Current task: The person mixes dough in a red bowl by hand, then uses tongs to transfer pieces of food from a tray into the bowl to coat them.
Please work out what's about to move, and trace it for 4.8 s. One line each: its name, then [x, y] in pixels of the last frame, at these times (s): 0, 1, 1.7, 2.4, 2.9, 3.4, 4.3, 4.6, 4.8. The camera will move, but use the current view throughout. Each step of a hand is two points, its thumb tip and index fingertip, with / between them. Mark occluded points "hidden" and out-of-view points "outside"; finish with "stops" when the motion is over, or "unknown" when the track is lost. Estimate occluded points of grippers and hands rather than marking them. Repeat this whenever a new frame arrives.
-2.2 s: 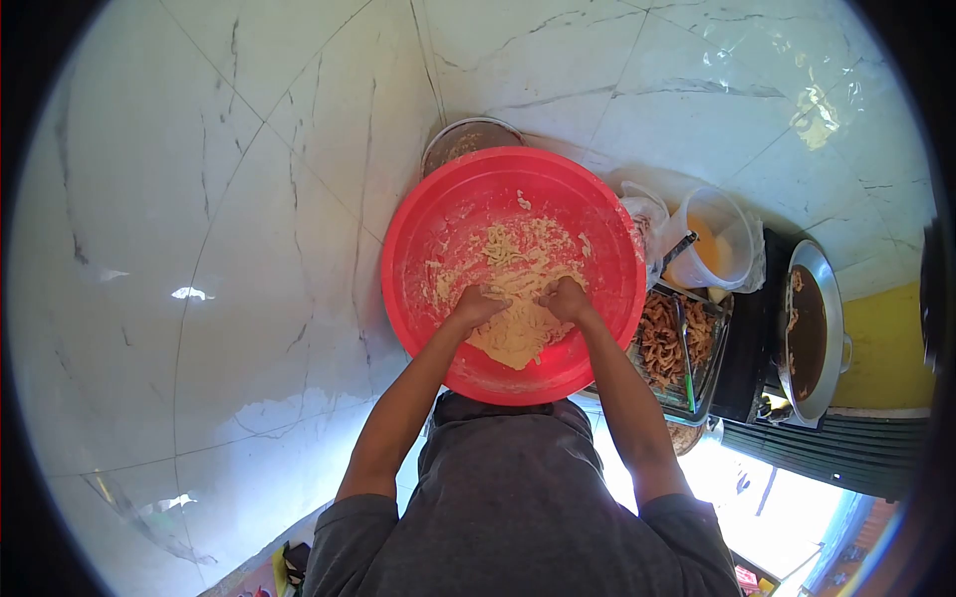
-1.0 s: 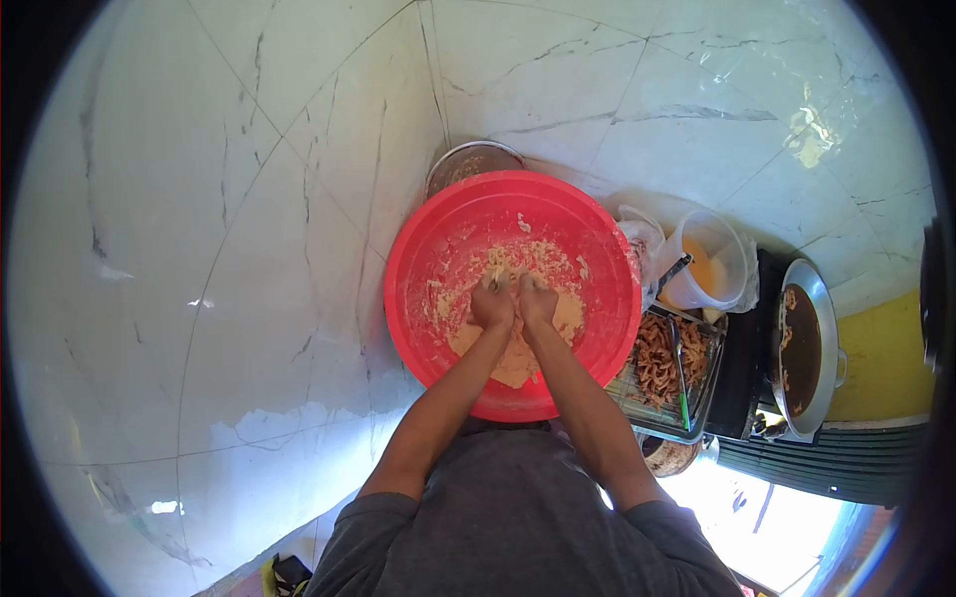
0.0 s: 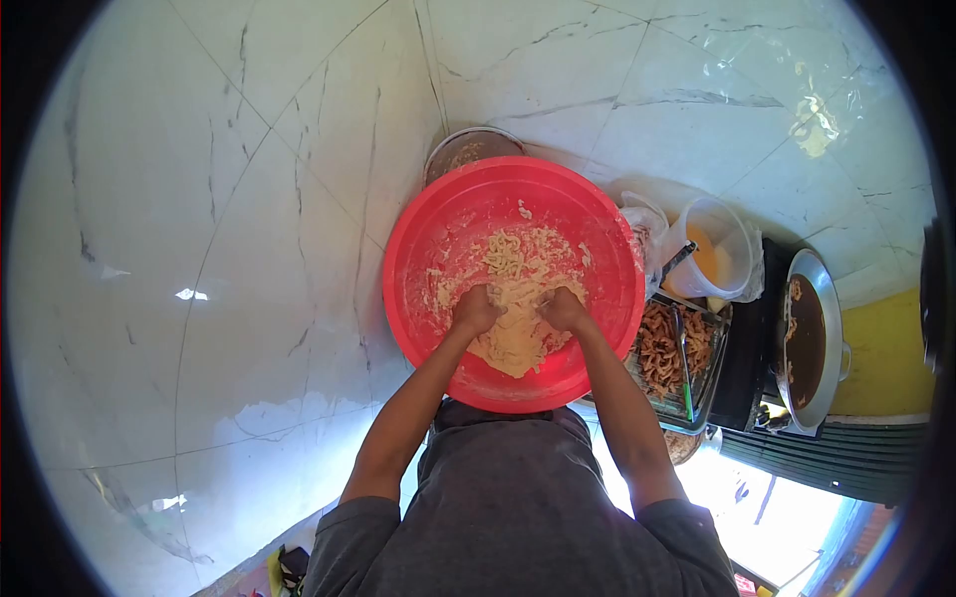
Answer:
left hand: [505, 306]/[496, 295] [493, 282]/[467, 275] [496, 261]/[489, 256] [492, 319]/[490, 314] [498, 281]/[477, 281] [487, 282]/[458, 283] [510, 316]/[504, 299] [516, 373]/[512, 352] [508, 334]/[501, 326]
right hand: [536, 310]/[539, 305] [544, 270]/[548, 266] [525, 252]/[525, 248] [526, 319]/[530, 315] [538, 271]/[537, 281] [547, 276]/[543, 286] [531, 305]/[537, 295] [527, 376]/[523, 360] [537, 335]/[541, 320]

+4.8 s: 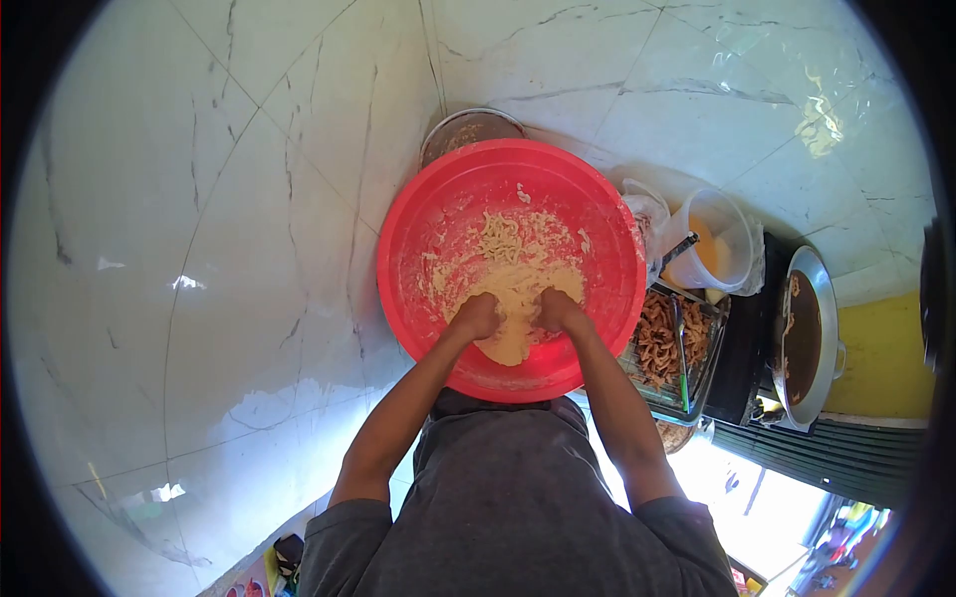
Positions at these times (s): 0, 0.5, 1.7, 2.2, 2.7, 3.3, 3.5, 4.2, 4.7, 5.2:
left hand: [505, 321]/[498, 313] [499, 300]/[491, 295] [487, 276]/[474, 265] [479, 261]/[475, 263] [494, 264]/[486, 269] [495, 330]/[493, 316] [494, 312]/[484, 299] [498, 291]/[492, 288] [489, 276]/[483, 270] [482, 264]/[474, 260]
right hand: [535, 322]/[538, 307] [537, 312]/[539, 307] [519, 275]/[524, 268] [553, 262]/[555, 259] [519, 263]/[522, 260] [530, 304]/[532, 298] [539, 305]/[535, 301] [531, 313]/[536, 306] [536, 286]/[541, 285] [554, 253]/[551, 257]

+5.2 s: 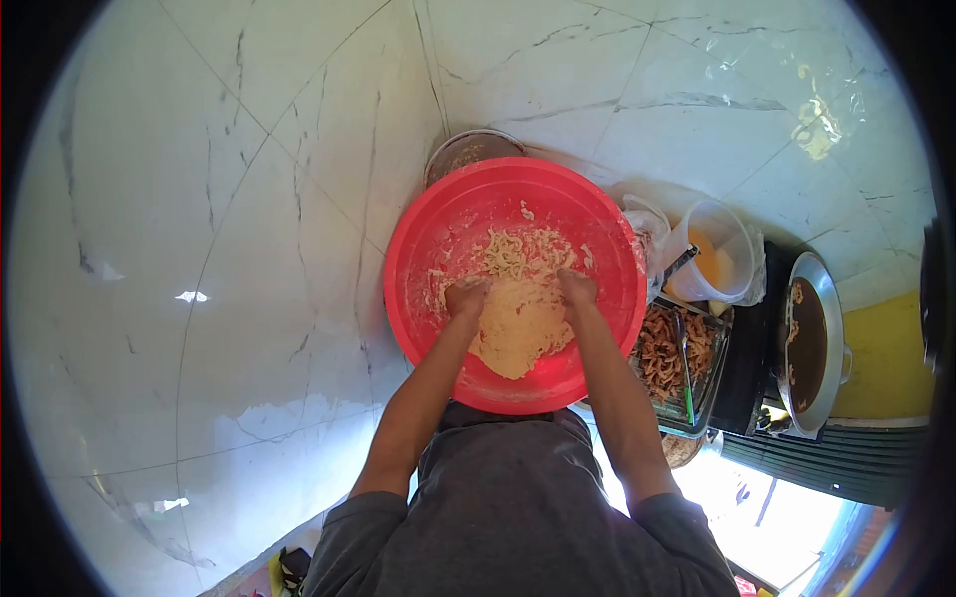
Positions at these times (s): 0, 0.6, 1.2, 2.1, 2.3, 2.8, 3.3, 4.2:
left hand: [487, 281]/[480, 277] [501, 289]/[487, 287] [500, 261]/[497, 254] [505, 329]/[501, 317] [506, 330]/[500, 317] [507, 328]/[499, 318] [501, 328]/[495, 310] [494, 281]/[486, 277]
right hand: [556, 269]/[555, 273] [530, 283]/[536, 292] [517, 263]/[519, 263] [541, 326]/[549, 316] [539, 332]/[544, 323] [533, 324]/[541, 317] [532, 326]/[538, 321] [546, 271]/[546, 272]

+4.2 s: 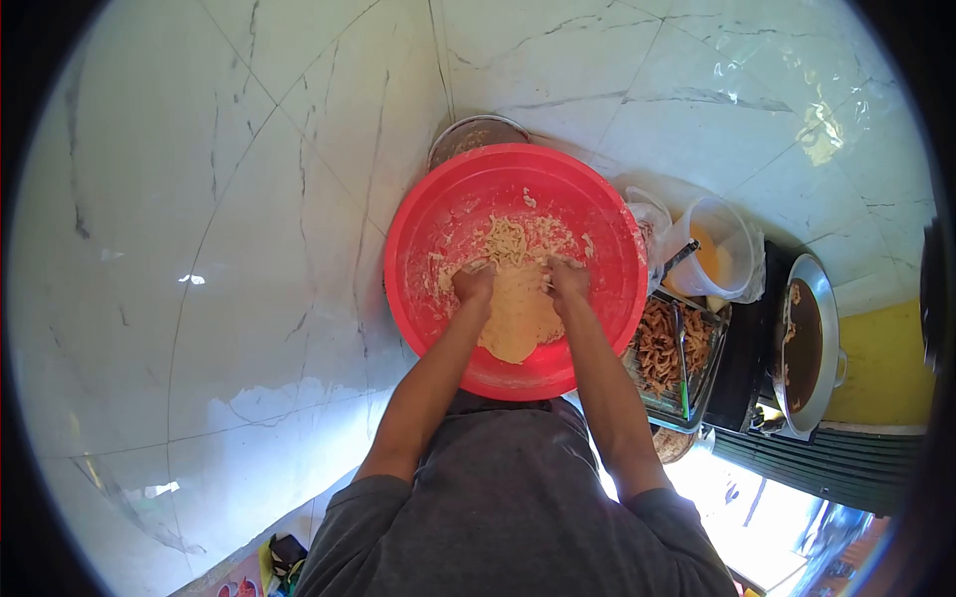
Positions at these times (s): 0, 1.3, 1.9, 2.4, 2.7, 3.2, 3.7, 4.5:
left hand: [495, 267]/[487, 263] [497, 321]/[495, 308] [483, 324]/[488, 316] [486, 313]/[485, 296] [490, 288]/[483, 272] [495, 273]/[472, 266] [502, 253]/[483, 236] [490, 348]/[493, 336]
right hand: [548, 258]/[547, 259] [526, 315]/[521, 305] [532, 324]/[529, 318] [529, 314]/[536, 306] [529, 290]/[537, 292] [532, 262]/[533, 273] [517, 255]/[520, 252] [521, 349]/[519, 338]

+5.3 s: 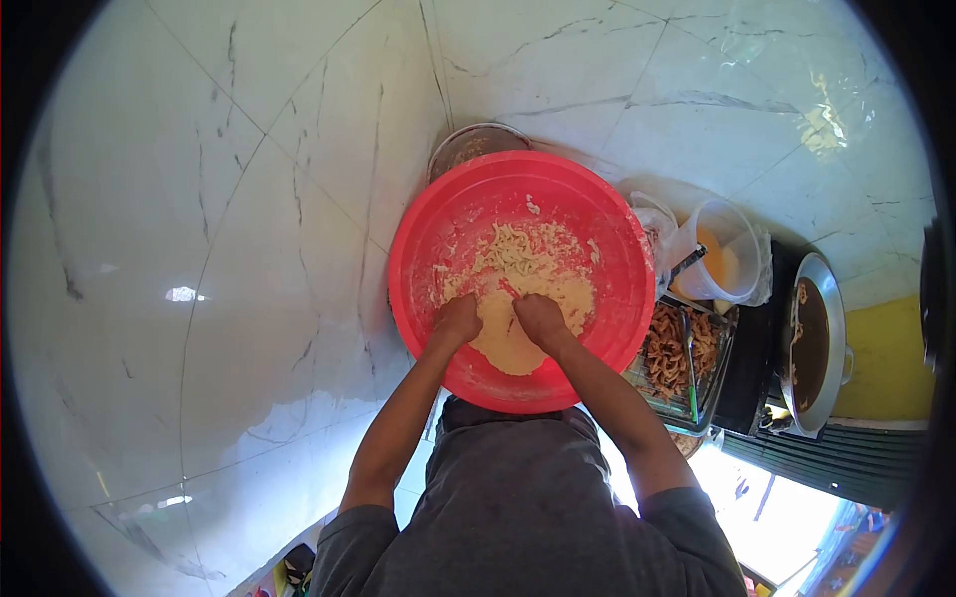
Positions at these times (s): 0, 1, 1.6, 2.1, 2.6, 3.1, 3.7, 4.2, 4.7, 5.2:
black tongs: [683, 264] [683, 264] [683, 264] [690, 254] [732, 230] [624, 276] [582, 237] [555, 275] [602, 261] [722, 258]
small pale food piece: hidden hidden hidden hidden hidden hidden [488, 231] [499, 240] [561, 222] [714, 224]
left hand: [475, 318]/[471, 306] [502, 323]/[494, 305] [506, 323]/[489, 320] [487, 278]/[481, 260] [497, 256]/[501, 245] [500, 244]/[501, 235] [499, 238]/[502, 231] [502, 238]/[507, 234] [476, 251]/[478, 246] [496, 258]/[497, 249]
right hand: [528, 313]/[526, 312] [547, 312]/[543, 313] [650, 241]/[655, 238] [696, 253]/[706, 248] [752, 256]/[754, 244] [616, 321]/[615, 263] [592, 277]/[597, 282] [570, 307]/[581, 280] [621, 294]/[632, 272] [724, 280]/[739, 280]

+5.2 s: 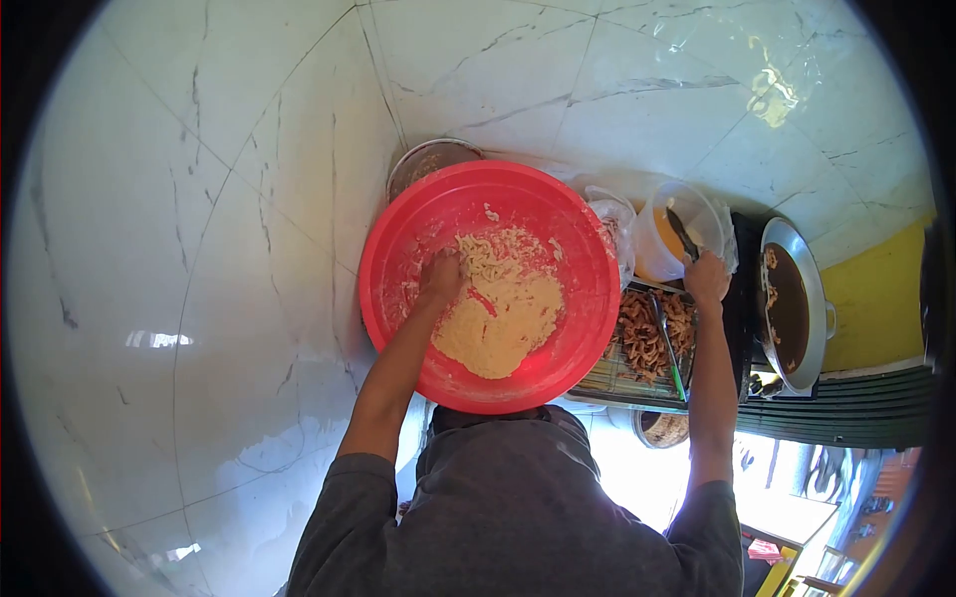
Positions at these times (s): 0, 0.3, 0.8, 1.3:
left hand: [461, 268]/[461, 259] [467, 267]/[464, 260] [456, 253]/[452, 239] [455, 258]/[455, 255]

